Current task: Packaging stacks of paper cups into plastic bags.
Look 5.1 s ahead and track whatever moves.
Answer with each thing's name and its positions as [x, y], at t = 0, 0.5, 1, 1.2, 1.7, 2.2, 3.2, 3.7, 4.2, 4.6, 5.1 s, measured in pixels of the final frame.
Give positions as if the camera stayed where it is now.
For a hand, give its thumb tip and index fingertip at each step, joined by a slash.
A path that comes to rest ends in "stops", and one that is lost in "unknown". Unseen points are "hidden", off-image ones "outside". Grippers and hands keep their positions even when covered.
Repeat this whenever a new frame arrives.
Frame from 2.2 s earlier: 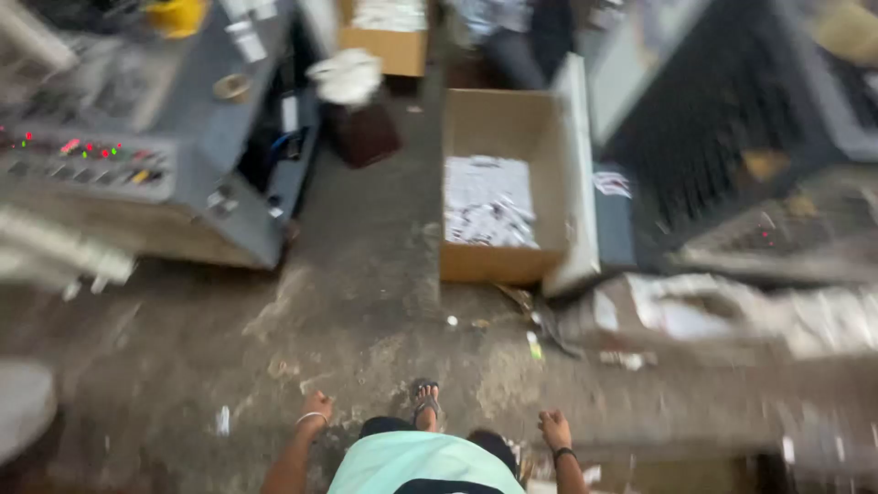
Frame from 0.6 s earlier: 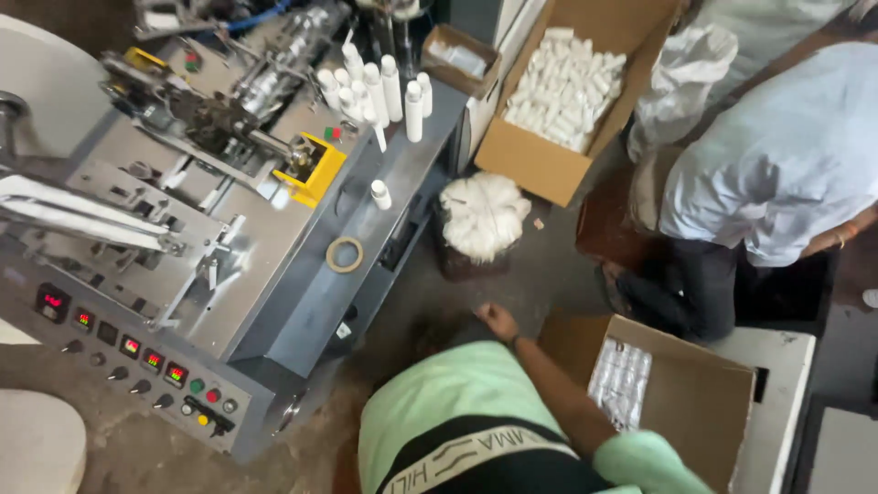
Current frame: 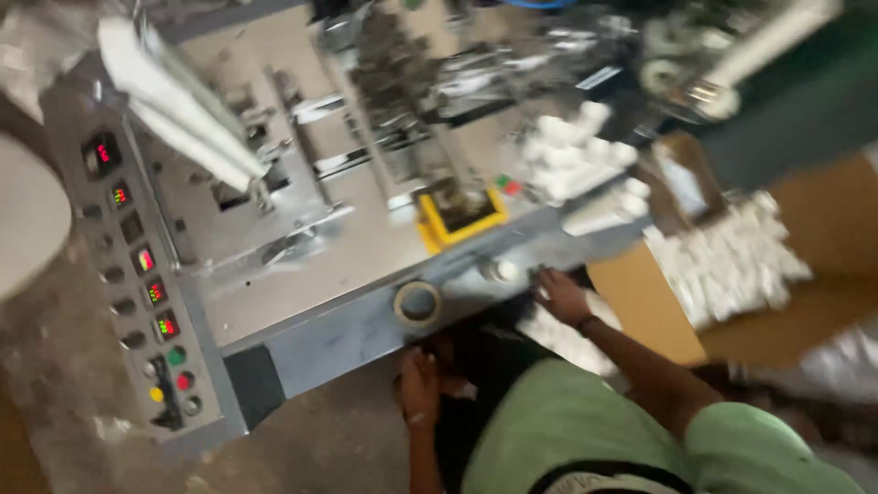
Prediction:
short stack of paper cups: [499, 270] [499, 270] [511, 270] [473, 281] [478, 289] stops
tall stack of paper cups: [655, 204] [655, 204] [655, 204] [655, 204] [718, 222] [641, 240] [540, 269] [545, 274] [542, 271] [539, 269] [581, 271]
tall stack of paper cups: [604, 211] [604, 211] [604, 211] [604, 211] [633, 192] [571, 228] hidden hidden hidden hidden hidden
left hand: [427, 356]/[409, 344] [442, 337]/[437, 335] [529, 264]/[486, 279] [497, 270]/[470, 284] [633, 225]/[604, 209] [564, 260]/[545, 263] [513, 293]/[495, 307] [530, 292]/[506, 312] [534, 282]/[515, 293] [534, 284]/[515, 295] [580, 305]/[543, 300]
right hand: [544, 288]/[543, 275] [563, 258]/[572, 254] [602, 260]/[610, 251] [652, 217]/[691, 194] [672, 221]/[673, 206] [631, 254]/[620, 217] [514, 312]/[502, 297] [530, 296]/[523, 287] [538, 297]/[530, 272] [535, 296]/[520, 286] [572, 298]/[563, 266]

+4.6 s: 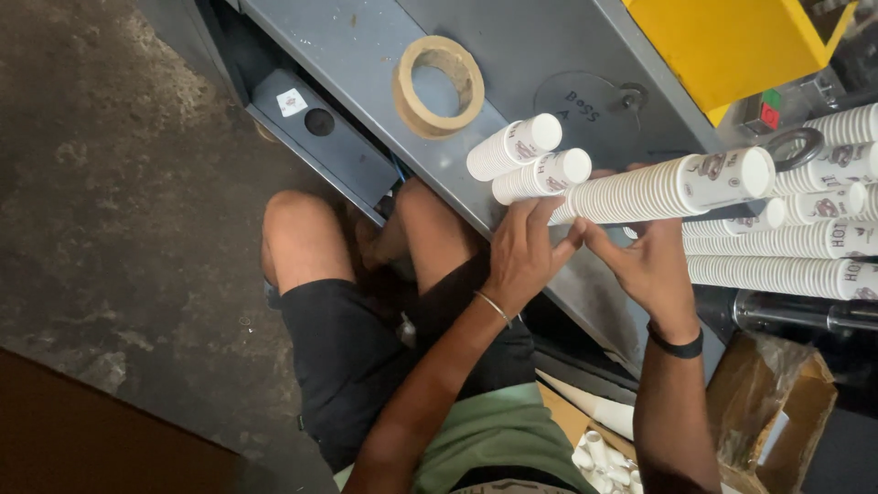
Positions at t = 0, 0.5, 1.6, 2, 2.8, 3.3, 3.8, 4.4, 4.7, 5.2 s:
tall stack of paper cups: [665, 188] [781, 233] [770, 266] [626, 245] [850, 256] [795, 232] [715, 283] [755, 294] hidden hidden
short stack of paper cups: hidden hidden hidden hidden hidden hidden hidden hidden [630, 311] [636, 289]
tall stack of paper cups: hidden hidden [847, 286] [847, 286] [847, 286] [847, 286] [847, 286] [847, 286] [847, 286] [801, 275]
left hand: [582, 224]/[558, 195] [647, 300]/[618, 225] [644, 301]/[642, 257] [579, 261]/[573, 226] [598, 266]/[578, 248] [635, 306]/[624, 286] [612, 291]/[602, 258] [618, 286]/[598, 249] [626, 333]/[624, 293] [643, 316]/[624, 286]
right hand: [582, 228]/[594, 186] [658, 274]/[720, 215] [642, 296]/[662, 257] [587, 259]/[626, 223] [775, 243]/[824, 245] [735, 244]/[761, 243] [680, 300]/[691, 275] [697, 292]/[734, 263] [670, 334]/[701, 296] [699, 274]/[773, 271]

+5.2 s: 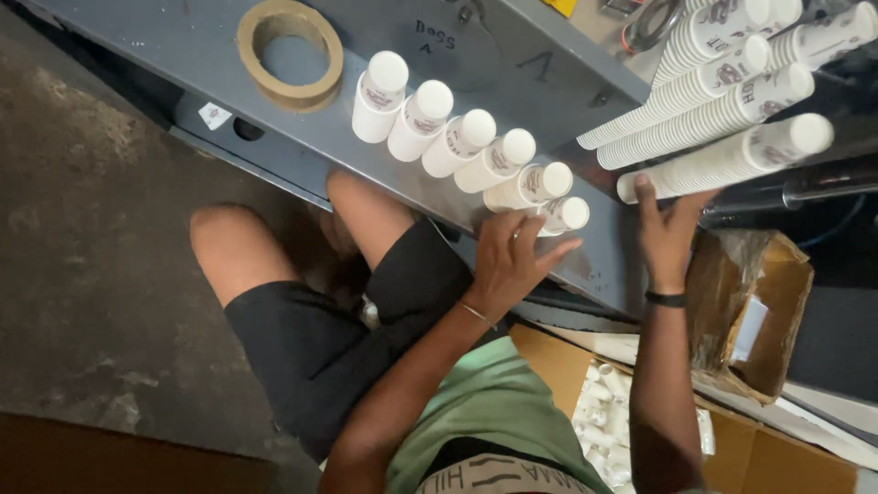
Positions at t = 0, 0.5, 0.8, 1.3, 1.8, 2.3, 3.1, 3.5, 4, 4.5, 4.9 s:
short stack of paper cups: hidden hidden hidden hidden hidden [585, 242] [596, 242] [606, 247] stops
tall stack of paper cups: [724, 159] [692, 209] [708, 217] [721, 229] [637, 242] [678, 251] [684, 206] stops
clear plastic bags: [749, 329] [749, 329] [749, 329] [749, 329] [749, 329] [749, 329] [749, 329] [759, 322] [835, 373] [720, 335] [623, 331]
left hand: [574, 243]/[539, 217] [556, 245]/[542, 211] [561, 240]/[540, 207] [564, 239]/[538, 210] [585, 263]/[568, 235] [582, 264]/[569, 233] [558, 279]/[537, 242] [558, 273]/[543, 246] [858, 429]/outside [688, 332]/[682, 331] [577, 340]/[573, 343]
right hand: [638, 185]/[713, 162] [570, 235]/[580, 212] [599, 225]/[604, 204] [615, 234]/[613, 201] [592, 267]/[622, 218] [622, 262]/[652, 222] [789, 298]/[796, 286] [775, 317]/[773, 311] [877, 402]/outside [752, 359]/[792, 286] [552, 363]/[565, 328]

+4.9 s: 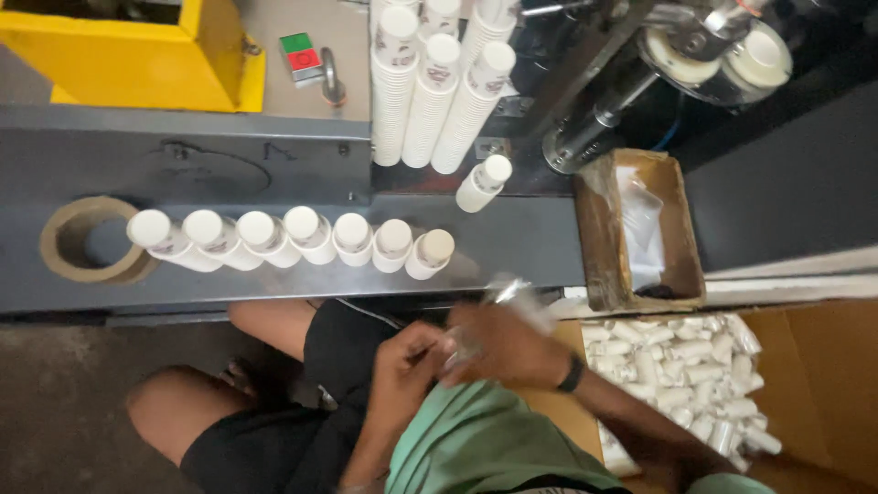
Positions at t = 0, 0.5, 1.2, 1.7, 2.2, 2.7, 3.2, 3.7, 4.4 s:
short stack of paper cups: [429, 254] [429, 254] [424, 250] [475, 341] [451, 351] hidden hidden hidden hidden
clear plastic bags: [501, 313] [404, 389] [476, 269] [424, 446] [473, 318] [425, 379] [420, 400] [452, 373] [416, 409]
left hand: [453, 345]/[454, 349] [401, 418]/[390, 411] [433, 304]/[435, 285] [438, 366]/[421, 345] [453, 367]/[454, 360] [403, 370]/[401, 378] [383, 372]/[377, 375] [378, 338]/[379, 348] [375, 354]/[397, 365]
right hand: [446, 376]/[454, 335] [402, 418]/[401, 400] [465, 292]/[457, 256] [409, 443]/[405, 430] [456, 366]/[438, 300] [432, 391]/[433, 357] [429, 408]/[413, 399] [448, 371]/[434, 355] [403, 365]/[400, 365]

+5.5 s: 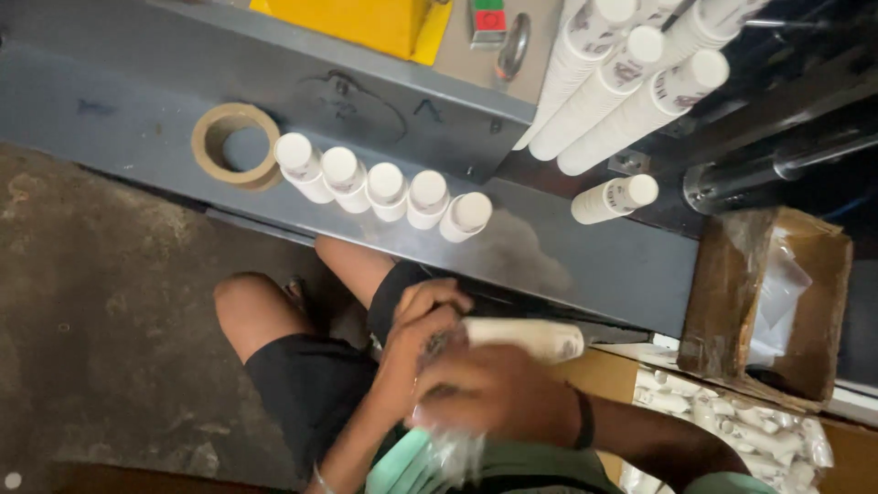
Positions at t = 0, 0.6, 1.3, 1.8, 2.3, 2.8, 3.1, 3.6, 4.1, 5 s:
short stack of paper cups: [465, 217] [465, 217] [465, 217] [465, 217] [465, 217] [465, 217] [465, 217] [502, 293] [488, 440] hidden
short stack of paper cups: [519, 340] [595, 358] hidden hidden hidden hidden hidden hidden hidden hidden
clear plastic bags: [450, 442] [607, 350] hidden hidden [432, 428] [459, 393] [473, 397] [532, 318] [518, 375] [481, 368]
left hand: [464, 349]/[456, 326] [538, 383]/[538, 366] [357, 338]/[355, 336] [353, 324]/[330, 328] [415, 430]/[421, 432] [439, 418]/[434, 425] [469, 391]/[463, 395] [473, 345]/[493, 319] [490, 424]/[490, 373] [448, 398]/[446, 401]
right hand: [441, 423]/[431, 417] [570, 367]/[562, 315] [499, 345]/[498, 330] [501, 361]/[504, 332] [443, 436]/[443, 413] [476, 418]/[472, 403] [485, 421]/[483, 412] [537, 322]/[528, 308] [519, 377]/[509, 354] [493, 408]/[514, 370]

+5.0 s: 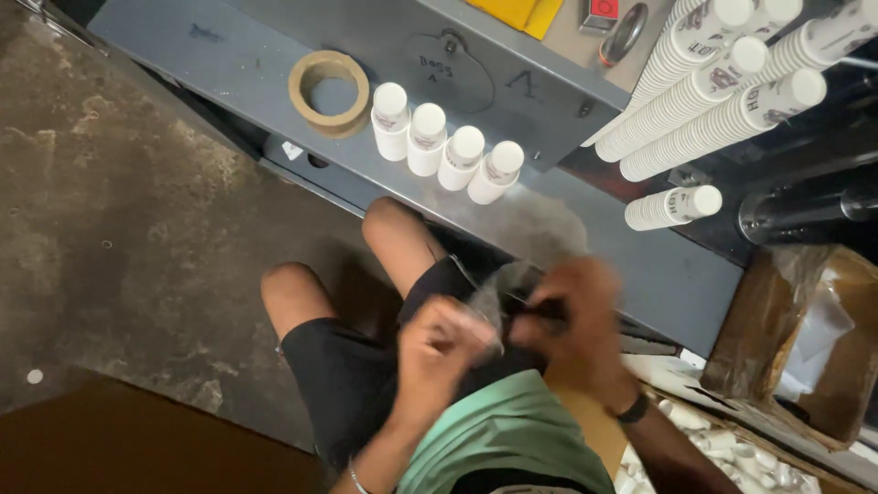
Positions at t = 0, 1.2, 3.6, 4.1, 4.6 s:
short stack of paper cups: [495, 172] [507, 197] hidden hidden hidden
clear plastic bags: [505, 295] [540, 226] hidden hidden hidden
tall stack of paper cups: hidden hidden hidden [486, 350] [603, 146]
left hand: [467, 320]/[465, 323] [490, 253]/[502, 225] [550, 351]/[552, 320] [558, 399]/[564, 286] [506, 217]/[480, 180]
right hand: [511, 329]/[538, 297] [531, 218]/[533, 206] unknown

